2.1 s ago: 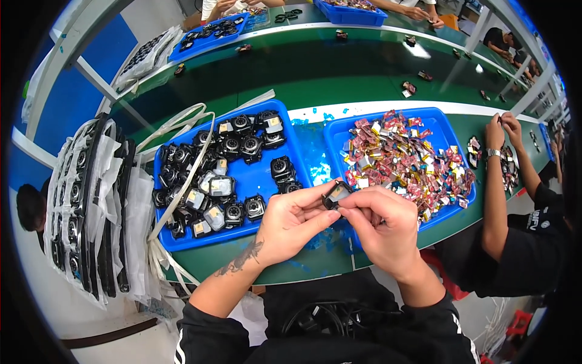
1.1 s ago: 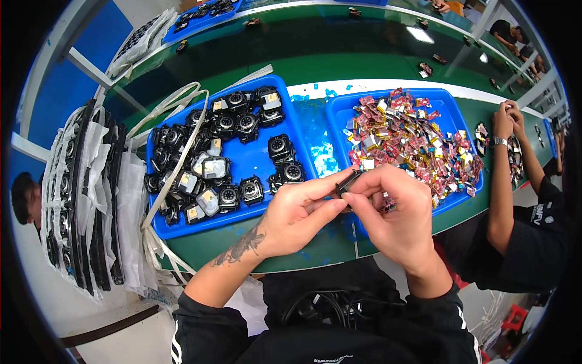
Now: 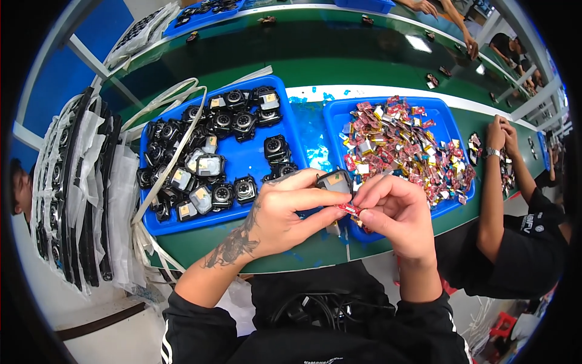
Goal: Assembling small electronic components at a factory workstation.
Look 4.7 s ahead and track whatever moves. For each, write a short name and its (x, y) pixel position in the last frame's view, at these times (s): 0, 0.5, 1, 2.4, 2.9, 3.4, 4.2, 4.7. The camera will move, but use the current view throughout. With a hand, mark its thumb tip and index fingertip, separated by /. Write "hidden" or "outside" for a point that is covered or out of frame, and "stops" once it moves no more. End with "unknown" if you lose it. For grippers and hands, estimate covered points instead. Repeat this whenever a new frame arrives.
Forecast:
black watch housing: (335, 183) (338, 185) (339, 189) (375, 65) stops
red circuit board with battery: (351, 211) (348, 198) (347, 195) (355, 66) stops
black watch housing: (245, 189) (245, 189) (245, 189) (245, 189) (245, 189) (245, 189) (280, 189) (310, 188)
left hand: (332, 213)/(345, 196) (333, 207)/(346, 180) (338, 204)/(347, 176) (307, 203)/(307, 203) unknown
right hand: (360, 213)/(366, 205) (351, 199)/(364, 187) (350, 199)/(368, 186) (383, 62)/(383, 59) (386, 276)/(384, 270) (408, 258)/(410, 251) (469, 171)/(472, 167) (391, 201)/(380, 169)

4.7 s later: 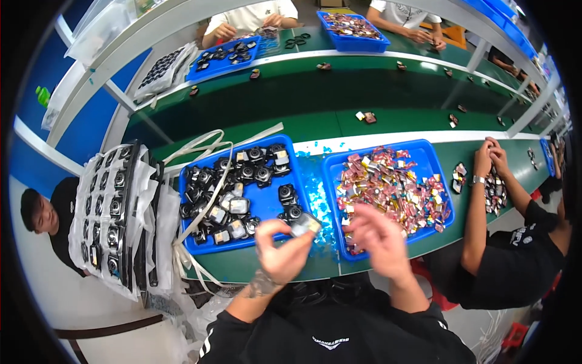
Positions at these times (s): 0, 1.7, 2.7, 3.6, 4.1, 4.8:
black watch housing: (305, 226) (212, 299) (289, 216) (321, 210) (319, 219) (304, 221)
red circuit board with battery: hidden hidden hidden (348, 239) (348, 237) (321, 231)
left hand: (307, 236)/(309, 233) (205, 292)/(208, 285) (285, 226)/(295, 224) (342, 230)/(343, 223) (337, 238)/(337, 230) (318, 239)/(323, 234)
right hand: (361, 232)/(353, 211) (427, 195)/(432, 194) (411, 202)/(417, 196) (355, 235)/(355, 226) (339, 227)/(343, 224) (325, 227)/(316, 218)

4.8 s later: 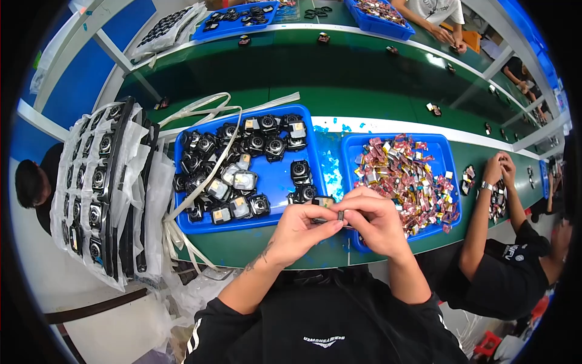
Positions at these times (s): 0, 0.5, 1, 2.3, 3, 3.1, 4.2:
black watch housing: (323, 204) (328, 209) (336, 210) (338, 215) (342, 222) (343, 221) (334, 230)
red circuit board with battery: (342, 217) (359, 225) (345, 225) (343, 236) (344, 245) stops
left hand: (338, 226)/(343, 220) (338, 222)/(350, 203) (335, 225)/(336, 192) (332, 230)/(337, 206) (333, 234)/(341, 211) (332, 231)/(341, 209) (337, 248)/(340, 243)
right hand: (347, 213)/(340, 203) (365, 235)/(369, 223) (348, 219)/(348, 210) (346, 227)/(348, 222) (345, 232)/(361, 218) (346, 232)/(362, 217) (354, 244)/(359, 237)

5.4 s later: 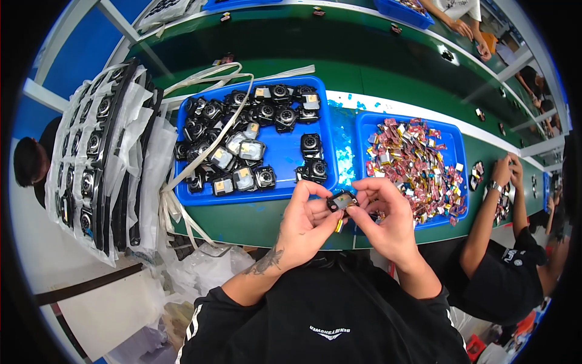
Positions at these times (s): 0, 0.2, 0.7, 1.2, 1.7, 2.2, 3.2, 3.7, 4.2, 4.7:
black watch housing: (341, 201) (299, 200) (379, 73) (448, 95) stops
red circuit board with battery: (344, 216) (301, 216) (377, 69) (446, 92) stops
black watch housing: (244, 178) (244, 178) (244, 178) (261, 184) (295, 182) (308, 185) (320, 189) (376, 188) (348, 189) (335, 190)
red circuit board with battery: hidden hidden hidden hidden hidden hidden (429, 182) (392, 207) (376, 215) (369, 212)
left hand: (338, 214)/(326, 195) (335, 211)/(322, 193) (241, 190)/(232, 169) (253, 177)/(251, 168) (309, 196)/(316, 186) (322, 200)/(327, 191) (336, 209)/(341, 200) (391, 222)/(393, 207) (367, 211)/(369, 203) (354, 209)/(357, 202)
right hand: (351, 209)/(355, 185) (346, 206)/(348, 183) (370, 83)/(379, 76) (403, 128)/(407, 127) (424, 141)/(418, 145) (411, 178)/(413, 170) (424, 182)/(429, 176) (401, 209)/(406, 201) (373, 199)/(380, 195) (360, 197)/(365, 194)

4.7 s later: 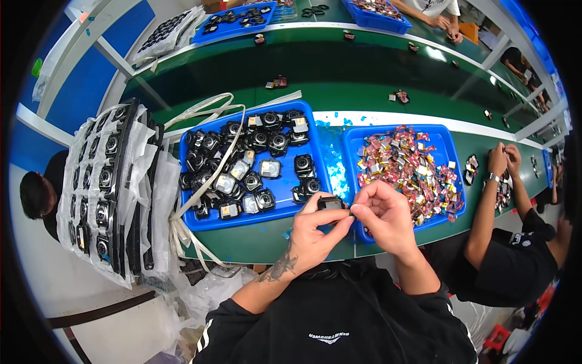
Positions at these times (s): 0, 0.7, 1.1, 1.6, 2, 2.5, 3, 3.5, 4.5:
black watch housing: (330, 205) (310, 197) (327, 197) (340, 195) (338, 196) (337, 201) (338, 197) (337, 212) (342, 211)
red circuit board with battery: (363, 221) (360, 195) (359, 198) (340, 217) (340, 215) (342, 221) (346, 217) (346, 218) (341, 216)
left hand: (348, 220)/(351, 213) (332, 207)/(337, 204) (333, 209)/(340, 186) (338, 215)/(338, 181) (337, 217)/(337, 185) (332, 219)/(332, 187) (331, 220)/(345, 199) (337, 231)/(342, 219) (335, 227)/(340, 195)
right hand: (353, 208)/(358, 205) (359, 192)/(354, 186) (374, 200)/(374, 195) (343, 206)/(346, 202) (341, 208)/(344, 204) (344, 209)/(357, 207) (352, 221)/(354, 215) (348, 226)/(355, 213) (346, 218)/(359, 210)

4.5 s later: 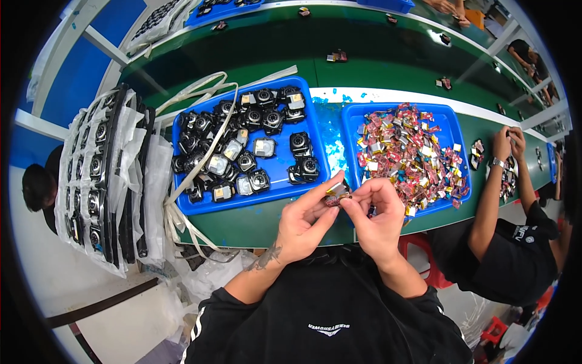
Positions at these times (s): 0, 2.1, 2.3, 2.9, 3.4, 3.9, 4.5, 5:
black watch housing: (337, 193) (391, 66) stops
red circuit board with battery: (335, 199) (388, 63) stops
black watch housing: hidden (330, 190) (314, 183) (309, 164) (349, 174) (336, 180) (330, 184) (321, 185)
red circuit board with battery: hidden hidden hidden (410, 161) (372, 191) (367, 203) (357, 200) (340, 203)
left hand: (332, 210)/(337, 175) (328, 199)/(332, 170) (309, 177)/(321, 170) (324, 178)/(331, 165) (367, 199)/(368, 190) (353, 203)/(355, 194) (346, 206)/(347, 198) (336, 203)/(339, 200)
right hand: (344, 200)/(357, 192) (337, 201)/(330, 190) (403, 151)/(414, 147) (413, 161)/(411, 144) (377, 187)/(375, 175) (365, 190)/(370, 185) (358, 194)/(361, 192) (352, 191)/(344, 175)

